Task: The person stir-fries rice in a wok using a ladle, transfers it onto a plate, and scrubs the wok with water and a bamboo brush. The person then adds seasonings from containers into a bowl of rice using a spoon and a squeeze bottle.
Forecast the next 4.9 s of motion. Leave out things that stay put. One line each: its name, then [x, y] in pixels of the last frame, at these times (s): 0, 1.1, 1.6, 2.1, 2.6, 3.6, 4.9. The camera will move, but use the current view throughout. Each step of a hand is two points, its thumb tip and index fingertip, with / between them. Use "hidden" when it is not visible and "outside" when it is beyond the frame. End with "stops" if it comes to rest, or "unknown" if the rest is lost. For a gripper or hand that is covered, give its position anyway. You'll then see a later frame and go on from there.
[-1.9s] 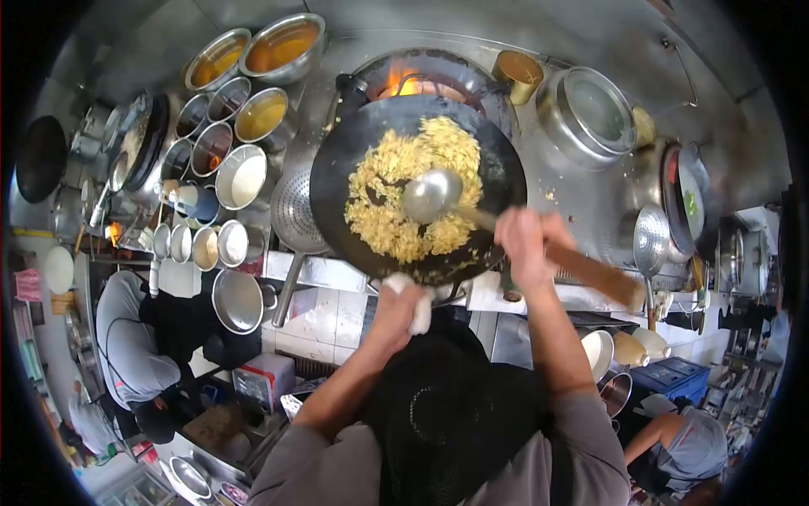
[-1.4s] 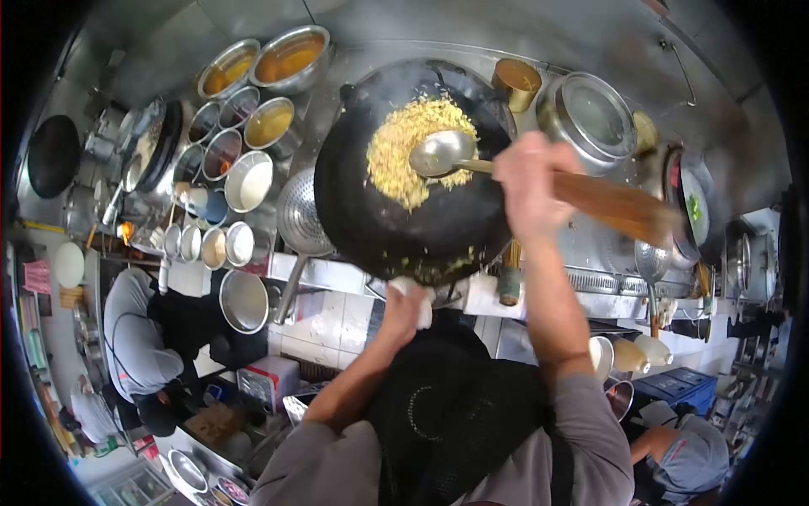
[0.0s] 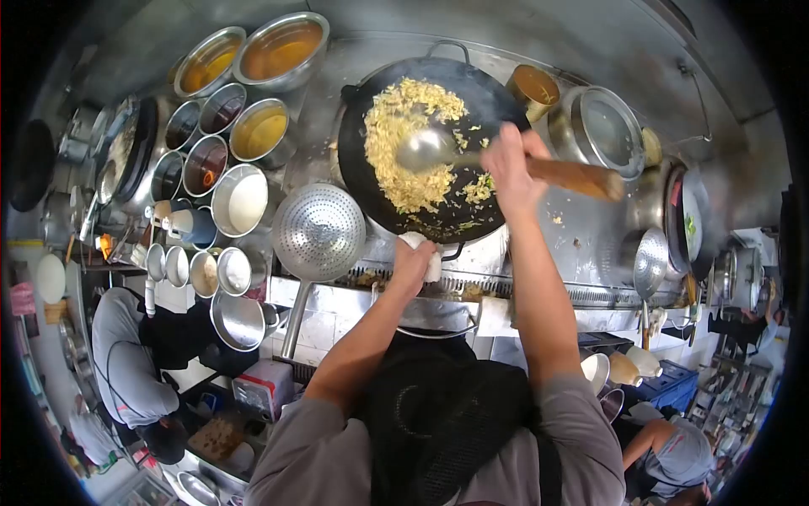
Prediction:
black wok: [432, 149] [460, 241] [439, 165] [437, 151] [436, 152] [441, 227] [435, 228]
steel ladle with wooden handle: [490, 162] [533, 302] [579, 209] [467, 267] [489, 236] [521, 285] [511, 272]
white cloth: [425, 256] [443, 339] [427, 255] [427, 252] [426, 254] [430, 345] [416, 330]
yellow fried rice: [412, 144] [492, 242] [458, 233] [420, 203] [417, 195] [468, 212] [422, 245]
left hand: [433, 242]/[429, 235] [446, 316]/[449, 312] [430, 235]/[428, 234] [437, 238]/[434, 235] [436, 238]/[433, 235] [438, 315]/[438, 310] [427, 307]/[428, 305]
right hand: [512, 127]/[513, 155] [532, 310]/[537, 309] [636, 165]/[620, 194] [491, 292]/[463, 292] [519, 300]/[520, 266] [562, 325]/[556, 293] [538, 342]/[545, 310]

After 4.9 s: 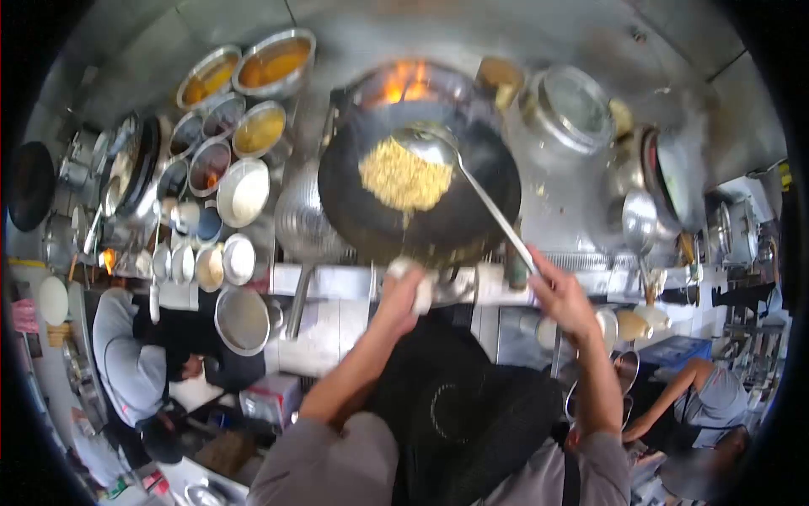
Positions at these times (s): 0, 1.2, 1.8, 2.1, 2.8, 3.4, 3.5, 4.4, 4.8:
black wok: [420, 185] [418, 180] [411, 182] [395, 195] [411, 164] [415, 167] [408, 155] [410, 178] [437, 173]
steel ladle with wooden handle: [493, 213] [500, 184] [470, 238] [480, 230] [502, 242] [516, 249] [516, 243] [515, 220] [521, 248]
white cloth: [413, 283] [415, 269] [389, 286] [391, 298] [392, 243] [409, 260] [400, 278] [403, 260] [418, 249]
yellow fried rice: [406, 175] [411, 177] [408, 185] [406, 156] [425, 166] [459, 191] [456, 182] [453, 124] [461, 173]
left hand: [421, 259]/[422, 259] [419, 247]/[422, 248] [399, 261]/[393, 253] [399, 275]/[401, 270] [389, 220]/[397, 226] [413, 246]/[411, 241] [404, 265]/[389, 252] [408, 242]/[411, 243] [420, 223]/[426, 228]
right hand: [532, 276]/[532, 245] [517, 254]/[527, 222] [496, 245]/[487, 253] [511, 250]/[507, 255] [536, 253]/[534, 256] [539, 266]/[531, 261] [535, 254]/[528, 250] [550, 265]/[536, 236] [553, 272]/[535, 256]

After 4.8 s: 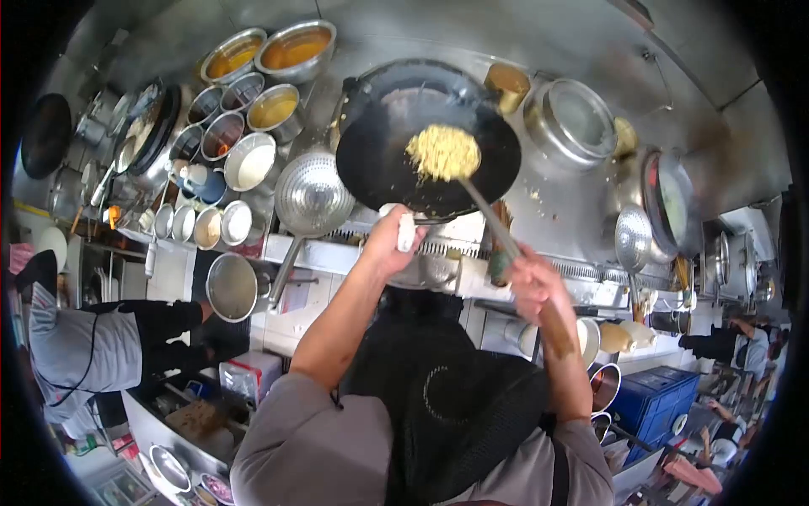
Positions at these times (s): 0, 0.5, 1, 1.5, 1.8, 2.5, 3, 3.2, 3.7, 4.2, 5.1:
black wok: [427, 157] [419, 133] [399, 151] [421, 162] [414, 139] [414, 123] stops
steel ladle with wooden handle: [496, 228] [491, 211] [492, 207] [493, 213] [489, 220] [462, 215] [412, 268] [338, 340] outside outside outside
white cloth: [402, 226] [376, 241] [393, 234] [399, 237] [400, 233] [397, 200] [345, 364] [357, 402] [426, 470] outside outside
yellow fried rice: [444, 152] [434, 138] [444, 123] [443, 141] [441, 156] [406, 134] [295, 251] [255, 368] outside outside outside
left hand: [407, 202]/[412, 207] [386, 235]/[365, 213] [404, 211]/[407, 211] [406, 213]/[409, 216] [403, 223]/[389, 209] [401, 184]/[395, 182] [339, 344]/[335, 344] [352, 388]/[349, 394] [416, 464]/[420, 469] outside/[406, 505] outside
right hand: [525, 253]/[509, 238] [516, 237]/[502, 224] [516, 252]/[504, 225] [518, 237]/[504, 224] [510, 248]/[496, 231] [484, 244]/[471, 225] [458, 284]/[424, 268] [401, 334]/[372, 320] outside outside outside

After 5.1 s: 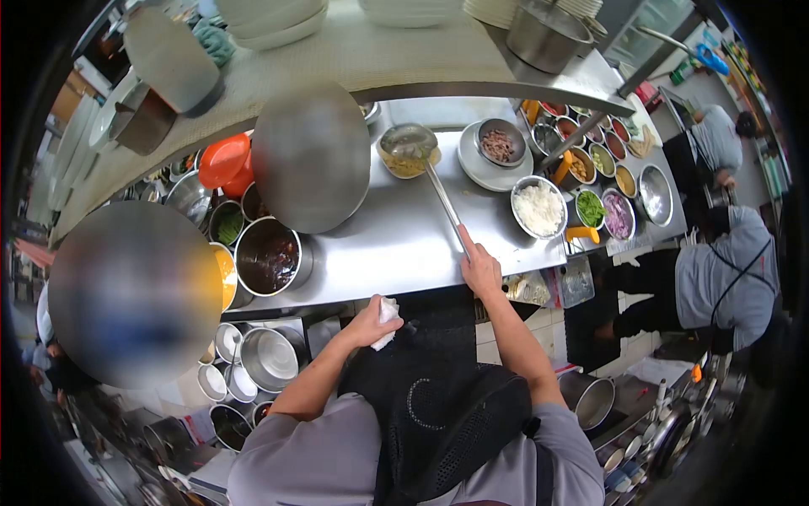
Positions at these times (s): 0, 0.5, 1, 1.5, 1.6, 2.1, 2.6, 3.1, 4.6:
steel ladle with wooden handle: [449, 213] [558, 313] outside outside outside outside outside outside outside
white cloth: [386, 321] [444, 319] [514, 415] [523, 466] [525, 467] [516, 466] [507, 464] stops
left hand: [401, 320]/[385, 301] [479, 346]/[478, 322] [517, 458]/[530, 449] [517, 505]/[530, 497] [518, 503]/[532, 497] [516, 492]/[525, 492] outside outside outside
right hand: [469, 257]/[465, 223] [538, 362]/[560, 337] outside outside outside outside outside outside outside

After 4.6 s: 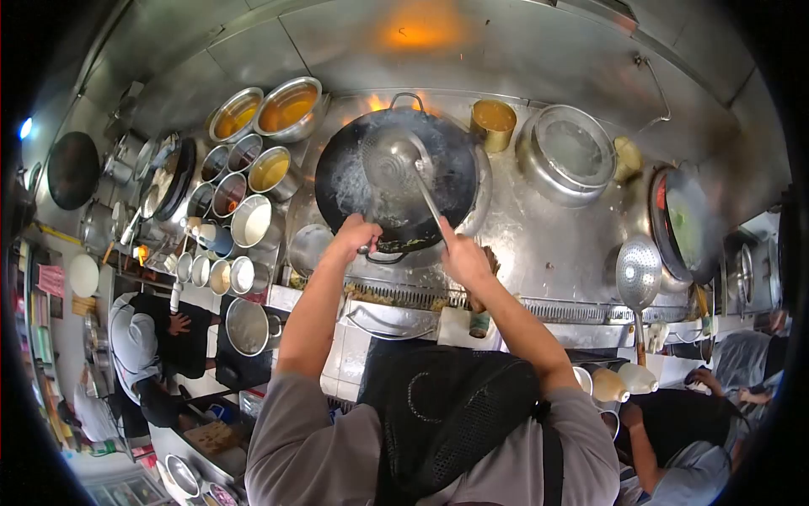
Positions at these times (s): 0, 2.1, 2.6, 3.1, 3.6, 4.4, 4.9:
steel ladle with wooden handle: [430, 205] [369, 226] [301, 214] [303, 203] [331, 197] [310, 201] [289, 233]
bamboo brush: [483, 293] [483, 293] [487, 291] [395, 187] [423, 169] [405, 166] [428, 167]
left hand: [380, 229]/[373, 225] [378, 272]/[370, 255] [261, 242]/[253, 230] [262, 224]/[255, 214] [255, 212]/[255, 216] [268, 227]/[263, 229] [294, 237]/[291, 236]
right hand: [448, 244]/[449, 212] [387, 241]/[386, 237] [481, 303]/[494, 291] [408, 201]/[413, 181] [429, 198]/[434, 177] [420, 186]/[425, 164] [434, 192]/[435, 168]

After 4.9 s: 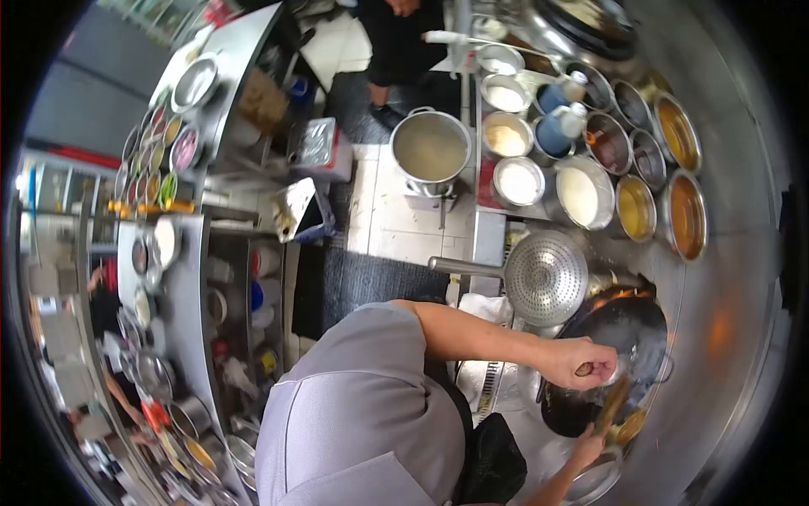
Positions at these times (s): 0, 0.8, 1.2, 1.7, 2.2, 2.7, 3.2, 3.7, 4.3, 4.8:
steel ladle with wooden handle: [602, 371] [551, 401] [555, 381] [536, 382] [551, 395] [573, 379] [574, 379] [564, 368] [594, 374] [600, 385]
bamboo brush: [608, 411] [565, 416] [566, 410] [570, 400] [619, 394] [664, 446] [618, 422] [639, 432] [655, 463] [645, 444]
left hand: [597, 379]/[598, 372] [549, 402]/[553, 395] [519, 369]/[527, 359] [525, 377]/[512, 395] [524, 404]/[511, 401] [521, 384]/[520, 374] [521, 383]/[525, 374] [518, 350]/[539, 338] [521, 382]/[543, 360] [522, 374]/[553, 362]
right hand: [587, 417]/[605, 414] [573, 404]/[574, 404] [575, 400]/[573, 396] [565, 407]/[589, 398] [598, 401]/[620, 396] [639, 435]/[650, 442] [596, 424]/[618, 418] [612, 435]/[632, 435] [635, 453]/[639, 463] [602, 443]/[627, 451]

